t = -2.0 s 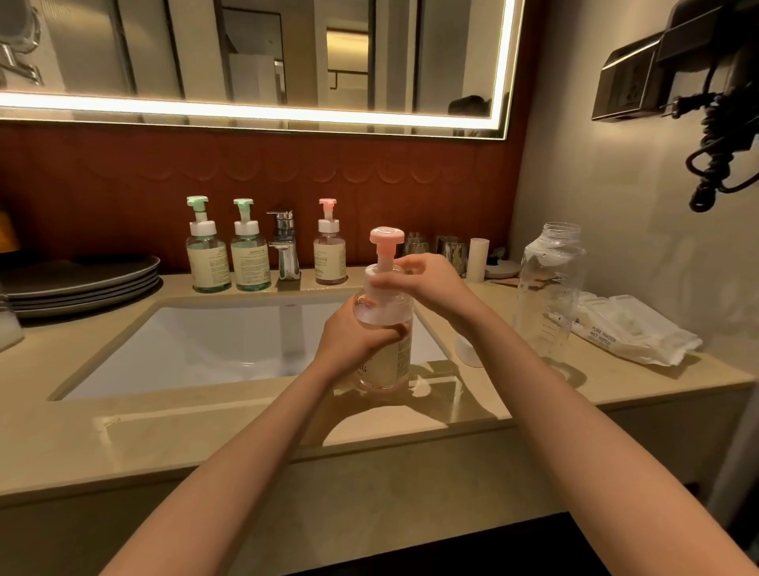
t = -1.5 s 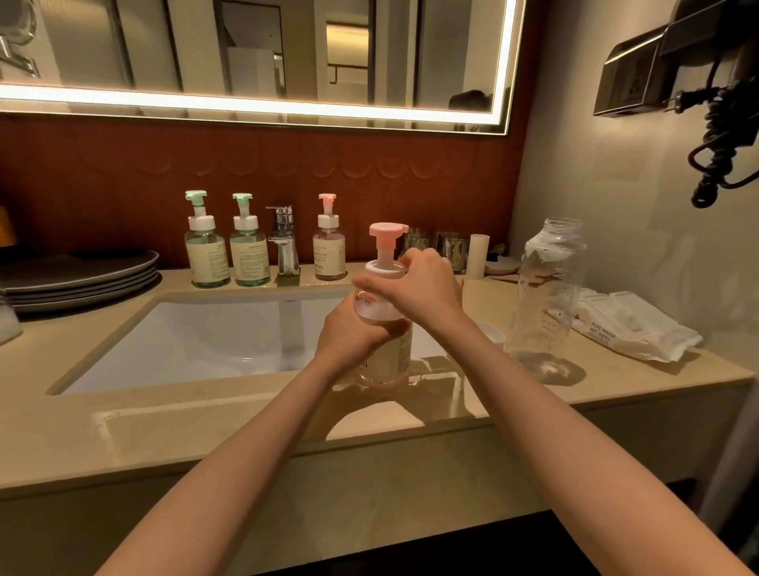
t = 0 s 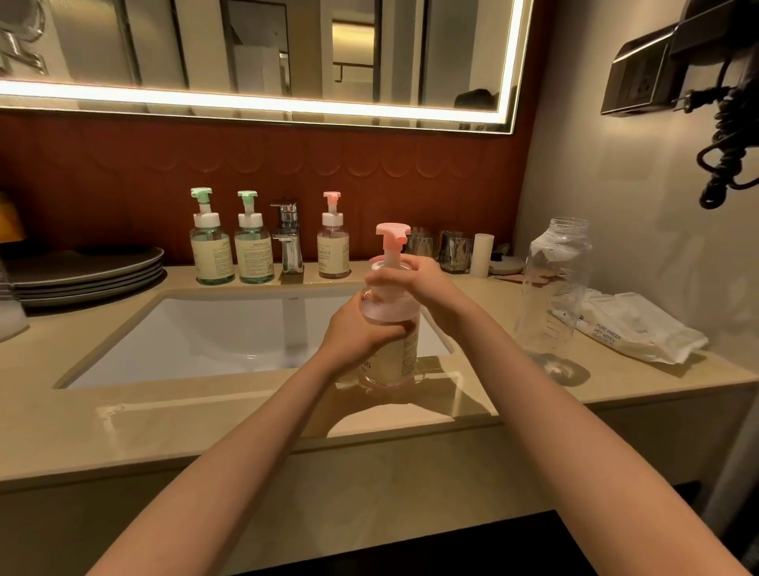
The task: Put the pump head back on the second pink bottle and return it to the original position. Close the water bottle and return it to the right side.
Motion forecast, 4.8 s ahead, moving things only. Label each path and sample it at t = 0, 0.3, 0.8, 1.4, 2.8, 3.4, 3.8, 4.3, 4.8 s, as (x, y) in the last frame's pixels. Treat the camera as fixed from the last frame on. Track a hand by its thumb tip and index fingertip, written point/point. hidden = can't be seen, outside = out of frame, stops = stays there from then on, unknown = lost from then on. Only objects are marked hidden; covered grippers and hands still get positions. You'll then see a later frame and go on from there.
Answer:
pink pump soap bottle: (390, 323) (391, 324) (387, 298) (384, 246) (374, 239) stops
white water bottle cap: (484, 338) (484, 338) (484, 338) (484, 338) (484, 338) (484, 338) (491, 342) (476, 187) (575, 184)
left hand: (414, 326)/(391, 298) (419, 320)/(389, 296) (420, 289)/(375, 276) (410, 241)/(377, 242) (364, 252)/(360, 239) (391, 283)/(403, 272) (430, 322)/(444, 316) (457, 232)/(466, 229) (559, 232)/(538, 197)
right hand: (360, 279)/(369, 267) (360, 268)/(384, 267) (385, 228)/(391, 247) (371, 265)/(407, 250) (363, 255)/(387, 249) (406, 308)/(416, 289) (466, 350)/(459, 323) (449, 202)/(491, 157) (561, 177)/(587, 162)

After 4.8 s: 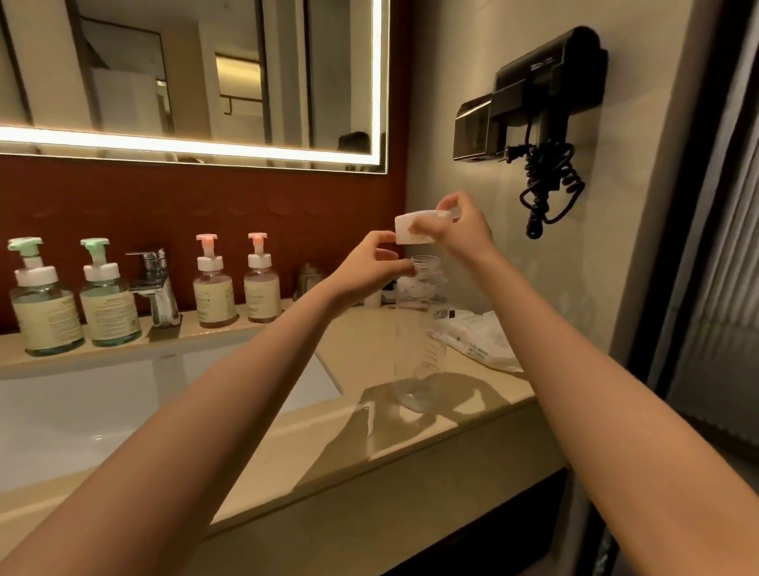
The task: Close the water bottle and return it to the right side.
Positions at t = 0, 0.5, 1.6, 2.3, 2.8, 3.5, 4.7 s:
clear plastic water bottle: (421, 333) (407, 332) (396, 330) (393, 330) (390, 329) (392, 327) (394, 272)
white water bottle cap: (422, 227) (406, 258) (394, 261) (390, 262) (385, 261) (388, 262) (396, 236)
left hand: (417, 270)/(399, 237) (429, 303)/(409, 272) (421, 301)/(382, 275) (427, 303)/(384, 276) (419, 304)/(380, 277) (432, 334)/(366, 276) (389, 295)/(387, 280)
right hand: (411, 221)/(431, 207) (395, 265)/(409, 241) (379, 246)/(383, 233) (373, 259)/(372, 232) (369, 263)/(377, 256) (394, 272)/(392, 277) (384, 289)/(405, 279)

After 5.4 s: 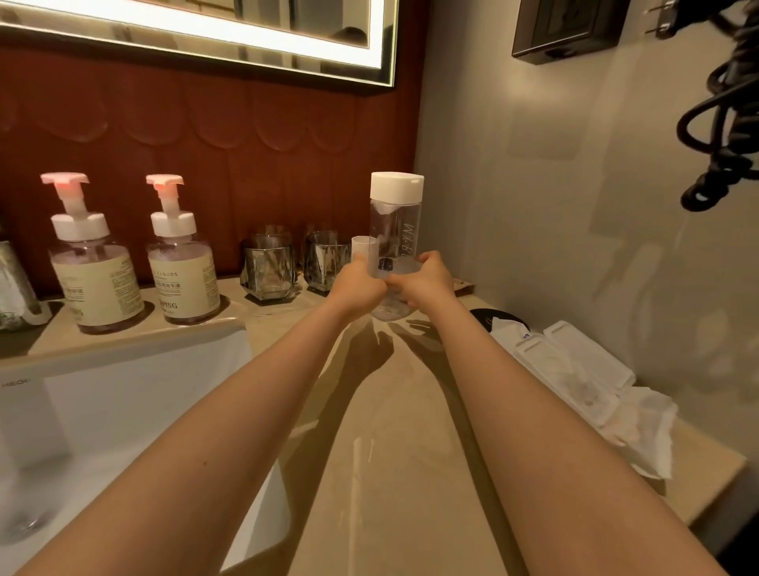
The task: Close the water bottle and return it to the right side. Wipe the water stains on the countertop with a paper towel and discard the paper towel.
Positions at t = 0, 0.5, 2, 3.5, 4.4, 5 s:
white paper towel: hidden (513, 335) (409, 340) (314, 384) (343, 408) (322, 343)
left hand: (380, 287)/(369, 250) (463, 283)/(455, 254) (385, 358)/(379, 335) (274, 389)/(309, 328) (320, 394)/(338, 368) (308, 340)/(313, 324)
right hand: (381, 277)/(417, 257) (479, 287)/(472, 283) (445, 312)/(436, 299) (360, 368)/(366, 356) (333, 400)/(326, 388) (322, 338)/(319, 326)

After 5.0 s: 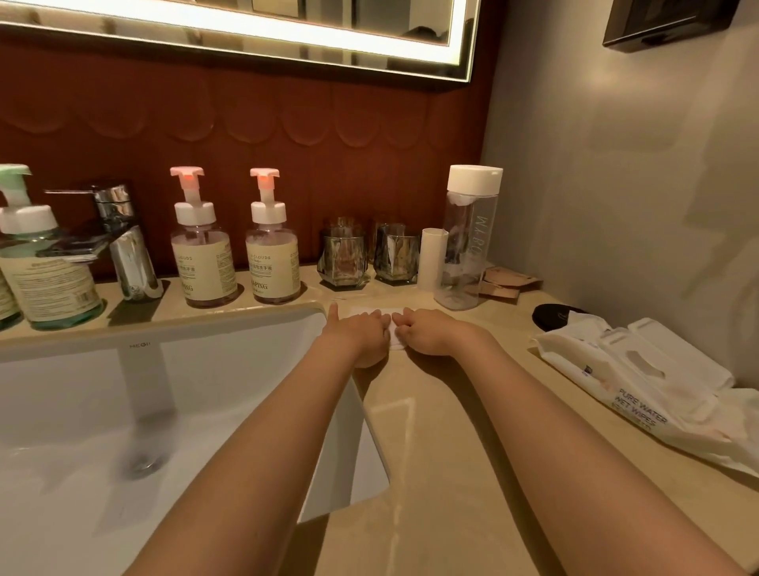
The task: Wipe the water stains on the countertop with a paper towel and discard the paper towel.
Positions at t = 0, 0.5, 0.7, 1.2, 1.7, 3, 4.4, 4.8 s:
white paper towel: (394, 328) (388, 338) (412, 356) (454, 335) (426, 356) (522, 417) (512, 554) (419, 571)
left hand: (385, 324)/(386, 310) (382, 347)/(384, 323) (404, 361)/(404, 334) (451, 351)/(451, 325) (421, 375)/(423, 344) (554, 460)/(536, 407) outside/(502, 516) outside/(412, 526)
right hand: (398, 323)/(392, 312) (394, 345)/(386, 325) (418, 357)/(410, 333) (457, 344)/(452, 322) (427, 366)/(427, 335) (547, 428)/(543, 387) (513, 565)/(492, 481) outside/(407, 490)

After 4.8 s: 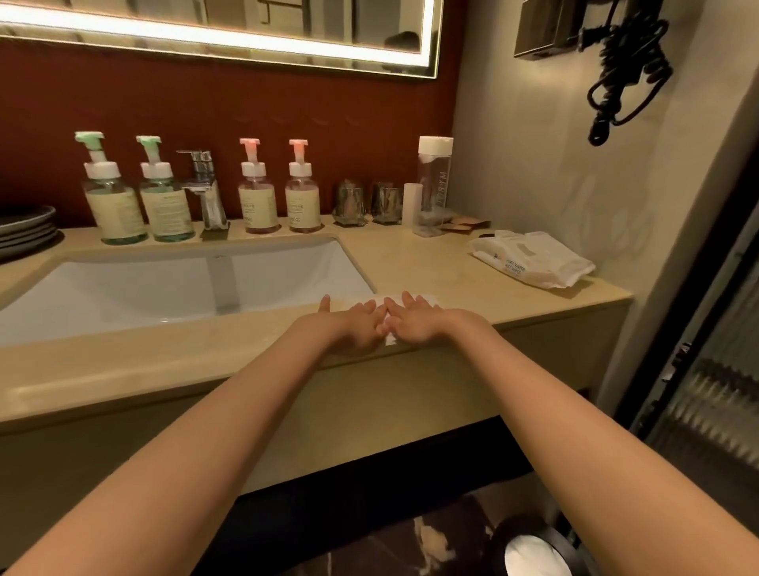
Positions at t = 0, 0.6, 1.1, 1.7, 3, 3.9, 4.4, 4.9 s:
white paper towel: (389, 315) (314, 324) (220, 330) (121, 347) outside outside outside outside
left hand: (386, 323)/(386, 299) (309, 326)/(312, 301) (226, 338)/(227, 313) (117, 359)/(123, 332) outside outside outside outside
right hand: (385, 317)/(385, 295) (314, 322)/(314, 296) (230, 343)/(229, 307) (123, 361)/(127, 325) outside outside outside outside

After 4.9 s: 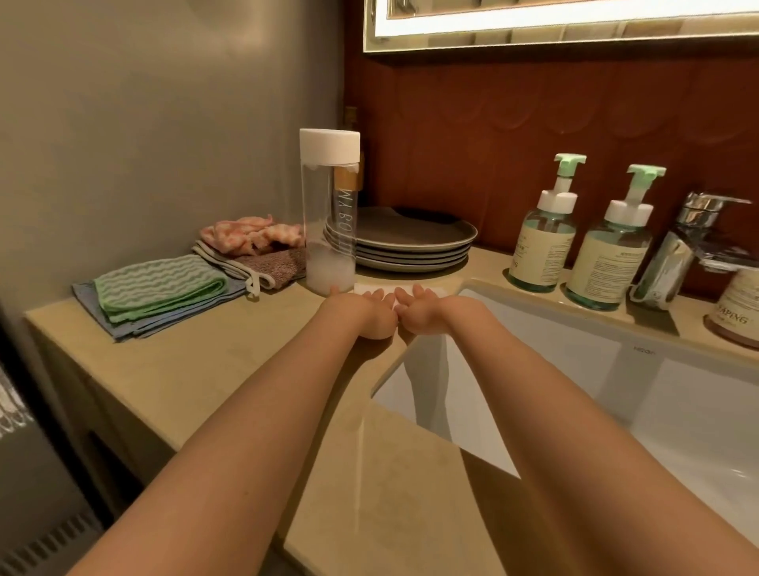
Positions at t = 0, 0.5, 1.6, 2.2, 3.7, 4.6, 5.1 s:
white paper towel: (395, 296) (389, 308) (330, 402) outside hidden hidden hidden
left hand: (391, 314)/(390, 288) (385, 325)/(385, 298) (339, 428)/(343, 381) outside/(552, 509) unknown
right hand: (396, 316)/(395, 287) (390, 323)/(393, 295) (337, 443)/(355, 376) outside/(550, 488) unknown

